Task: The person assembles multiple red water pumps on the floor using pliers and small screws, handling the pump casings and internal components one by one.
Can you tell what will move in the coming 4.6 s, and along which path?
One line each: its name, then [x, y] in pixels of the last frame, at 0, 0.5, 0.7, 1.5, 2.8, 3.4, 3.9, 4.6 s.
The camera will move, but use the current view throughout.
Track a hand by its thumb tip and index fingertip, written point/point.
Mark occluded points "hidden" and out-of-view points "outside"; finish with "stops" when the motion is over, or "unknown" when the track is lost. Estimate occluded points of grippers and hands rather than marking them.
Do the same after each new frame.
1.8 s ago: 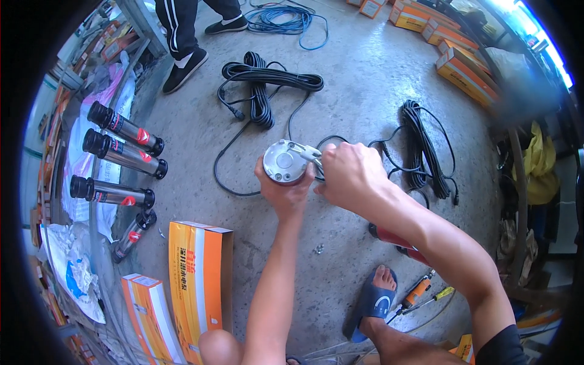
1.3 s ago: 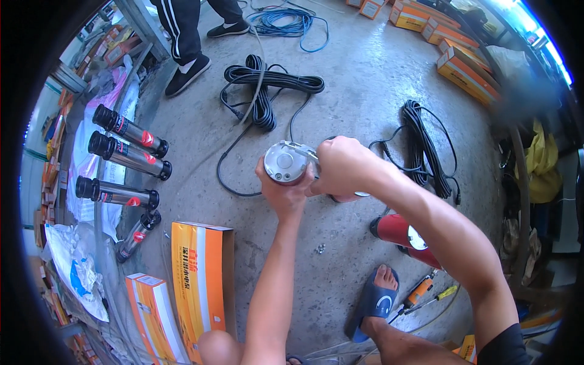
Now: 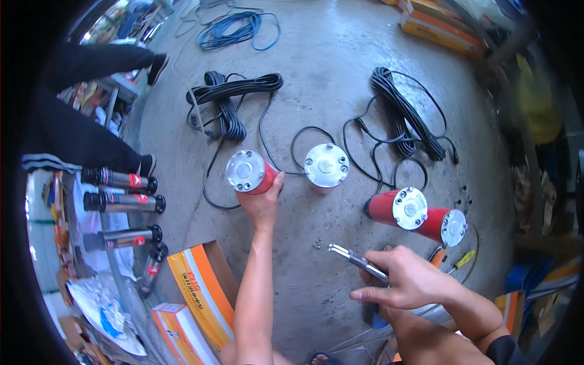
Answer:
metal bent-nose pliers: [360, 261] [367, 283] [374, 285] [389, 280] [376, 285] [330, 248] [349, 260] [347, 266]
red pump with silver cap: [253, 173] [207, 163] [250, 212] [251, 242] [243, 227] [285, 262] [226, 174] [249, 171]
left hand: [281, 175]/[250, 166] [239, 176]/[206, 149] [235, 228]/[244, 190] [241, 256]/[244, 229] [245, 247]/[232, 206] [289, 265]/[272, 234] [253, 181]/[222, 156] [270, 173]/[244, 157]
right hand: [355, 297]/[377, 280] [364, 310]/[378, 300] [371, 311]/[381, 304] [388, 303]/[392, 299] [376, 307]/[381, 298] [321, 274]/[333, 250] [338, 282]/[341, 270] [341, 286]/[342, 278]

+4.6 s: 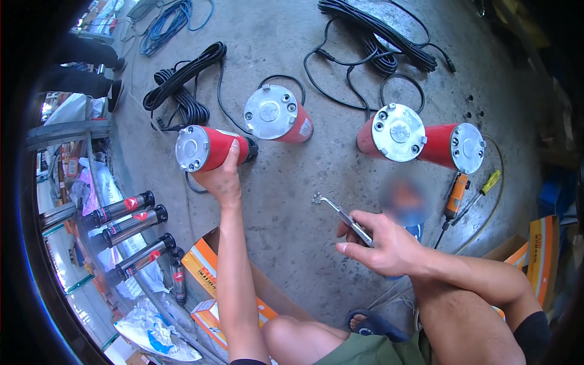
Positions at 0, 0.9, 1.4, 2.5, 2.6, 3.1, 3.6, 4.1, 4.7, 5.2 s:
metal bent-nose pliers: [348, 220] [359, 195] [341, 190] stops
red pump with silver cap: [277, 115] [277, 115] [277, 115] [294, 110] [293, 112] [259, 184] [269, 186] [272, 163] [278, 212] [289, 132]
left hand: [235, 142]/[204, 136] [188, 176]/[192, 166] [172, 162]/[184, 176] [280, 199]/[277, 197] [279, 199]/[275, 198] [273, 204]/[273, 205] [285, 202]/[276, 198] [261, 188]/[264, 185] [252, 178]/[275, 160] [269, 106]/[281, 101]
right hand: [341, 248]/[344, 236] [363, 213]/[368, 196] [352, 209]/[349, 192] [298, 98]/[278, 111] [296, 97]/[274, 113] [280, 188]/[277, 142] [293, 181]/[287, 140] [294, 92]/[280, 111] [281, 161]/[267, 202] [295, 125]/[277, 130]

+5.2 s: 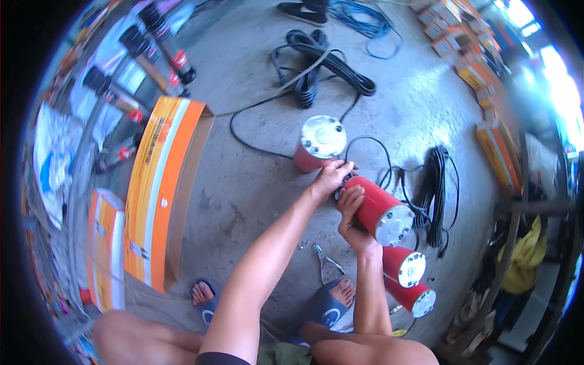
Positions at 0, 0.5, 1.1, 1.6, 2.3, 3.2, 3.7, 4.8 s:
red pump with silver cap: [377, 211] [377, 202] [376, 199] [374, 201] [377, 197] stops
red pump with silver cap: [403, 266] [403, 266] [403, 266] [403, 266] [395, 259] [368, 250] [354, 249] [388, 258]
left hand: [351, 162]/[356, 167] [345, 171]/[349, 176] [347, 211]/[346, 191] [355, 213]/[348, 193] [322, 223]/[322, 216] [323, 276]/[329, 266] [314, 291]/[317, 285] [352, 247]/[351, 232]
right hand: [360, 198]/[349, 187] [372, 195]/[353, 190] [381, 192]/[351, 192] [388, 197]/[355, 200] [394, 263]/[367, 251] [379, 253]/[387, 236] [336, 252]/[374, 240] [421, 248]/[401, 237]

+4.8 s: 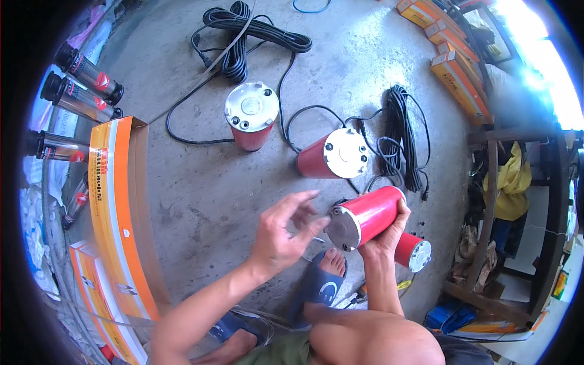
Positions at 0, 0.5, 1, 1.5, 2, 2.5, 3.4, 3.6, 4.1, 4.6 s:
red pump with silver cap: [367, 217] [357, 230] [382, 238] [378, 227] [376, 223] [383, 201] stops
red pump with silver cap: [412, 252] [412, 252] [412, 252] [412, 252] [412, 252] [412, 252] [408, 248] [411, 250] [378, 245] [352, 237]
black ring-shaped pump base: [343, 210] [343, 210] [343, 210] [343, 210] [336, 224] [338, 213] [341, 192] stops
left hand: [322, 219]/[317, 202] [294, 218]/[294, 220] [279, 207]/[281, 204] [315, 220]/[319, 204] [344, 228]/[340, 206] [349, 205]/[346, 187] [325, 231]/[326, 211] [308, 232]/[310, 220] [288, 250]/[293, 239] [291, 247]/[295, 237]
right hand: [400, 198]/[375, 191] [365, 202]/[333, 204] [384, 220]/[350, 218] [376, 219]/[348, 215] [362, 220]/[349, 212] [366, 197]/[357, 187] [389, 239]/[374, 234] [398, 242]/[383, 235] [396, 250]/[391, 231] [337, 243]/[376, 231]

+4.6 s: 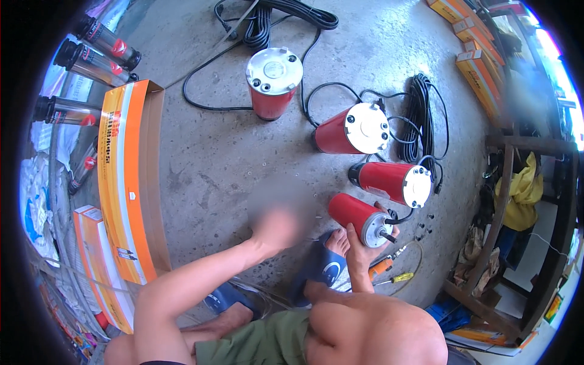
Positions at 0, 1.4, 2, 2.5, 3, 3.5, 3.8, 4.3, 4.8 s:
metal bent-nose pliers: [319, 198] [319, 198] [319, 198] [319, 198] [319, 198] [292, 232] [348, 227] [379, 237] [375, 220]
red pump with silver cap: [360, 219] [421, 242] [415, 241] [413, 240] [411, 234] stops
left hand: [297, 223]/[302, 214] [330, 251]/[327, 245] [367, 226]/[368, 231] [370, 221]/[369, 229] [318, 261]/[310, 257] [224, 184]/[220, 155] [264, 215]/[268, 169] [307, 228]/[319, 189] [311, 243]/[331, 215]
right hand: [344, 224]/[384, 217] [410, 227]/[403, 217] [397, 234]/[388, 227] [395, 231]/[387, 227] [341, 257]/[336, 246] [291, 251]/[288, 233] [329, 260]/[316, 242] [355, 268]/[349, 247] [346, 256]/[341, 238]

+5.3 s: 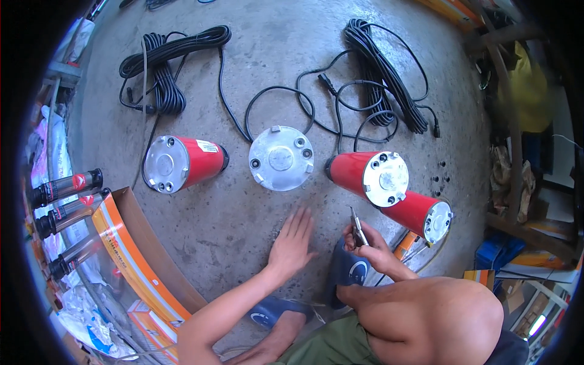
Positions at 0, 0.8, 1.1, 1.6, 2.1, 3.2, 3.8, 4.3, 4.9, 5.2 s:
metal bent-nose pliers: [359, 230] [414, 240] [288, 140] [243, 142] [231, 160] [237, 166] [227, 158] [240, 163] [214, 138] [218, 147]
red pump with silver cap: [183, 163] [183, 163] [183, 163] [188, 170] [187, 174] [183, 173] [181, 173] [180, 174] [170, 173] [170, 173]
left hand: [316, 252]/[310, 217] [287, 263]/[284, 241] [235, 212]/[186, 189] [220, 174]/[166, 144] [224, 171]/[163, 153] [226, 173]/[161, 157] [224, 172]/[162, 159] [223, 173]/[164, 153] [212, 179]/[165, 152] [191, 162]/[175, 152]
right hand: [356, 252]/[345, 232] [404, 267]/[371, 241] [277, 187]/[296, 141] [239, 166]/[267, 133] [228, 180]/[245, 145] [230, 186]/[263, 168] [217, 182]/[247, 166] [233, 180]/[265, 163] [211, 134]/[256, 156] [215, 146]/[264, 180]

